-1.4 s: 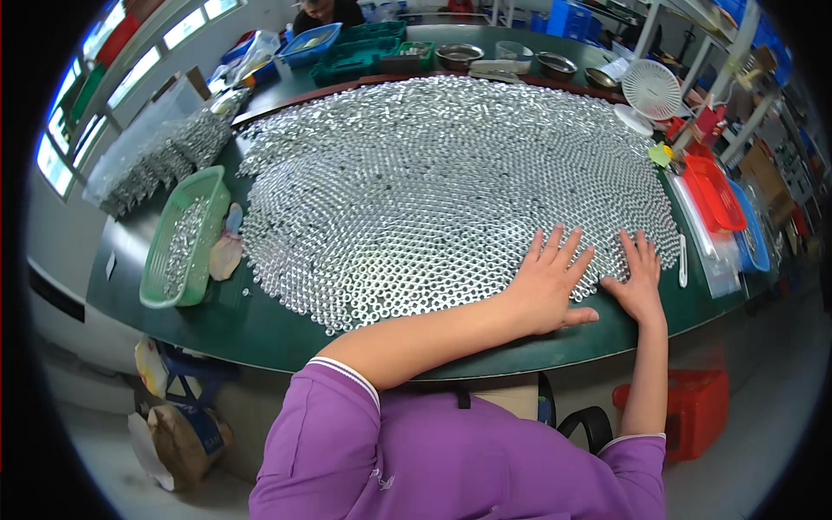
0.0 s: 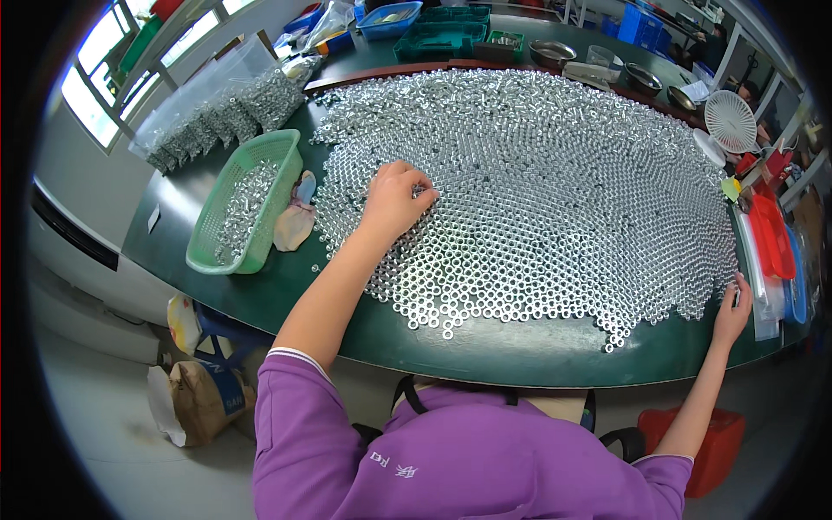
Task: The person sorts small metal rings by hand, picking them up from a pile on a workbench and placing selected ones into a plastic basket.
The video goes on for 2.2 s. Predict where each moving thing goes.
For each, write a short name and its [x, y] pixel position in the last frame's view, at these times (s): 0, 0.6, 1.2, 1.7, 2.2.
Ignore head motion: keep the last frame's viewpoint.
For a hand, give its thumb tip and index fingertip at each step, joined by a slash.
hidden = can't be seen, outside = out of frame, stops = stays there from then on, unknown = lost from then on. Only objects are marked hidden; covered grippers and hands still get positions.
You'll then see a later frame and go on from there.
small metal ring: [419, 191] hidden hidden [333, 199] [297, 278]
left hand: [428, 194]/[423, 189] [431, 190]/[428, 187] [434, 192]/[433, 184] [347, 196]/[345, 185] [309, 276]/[303, 262]

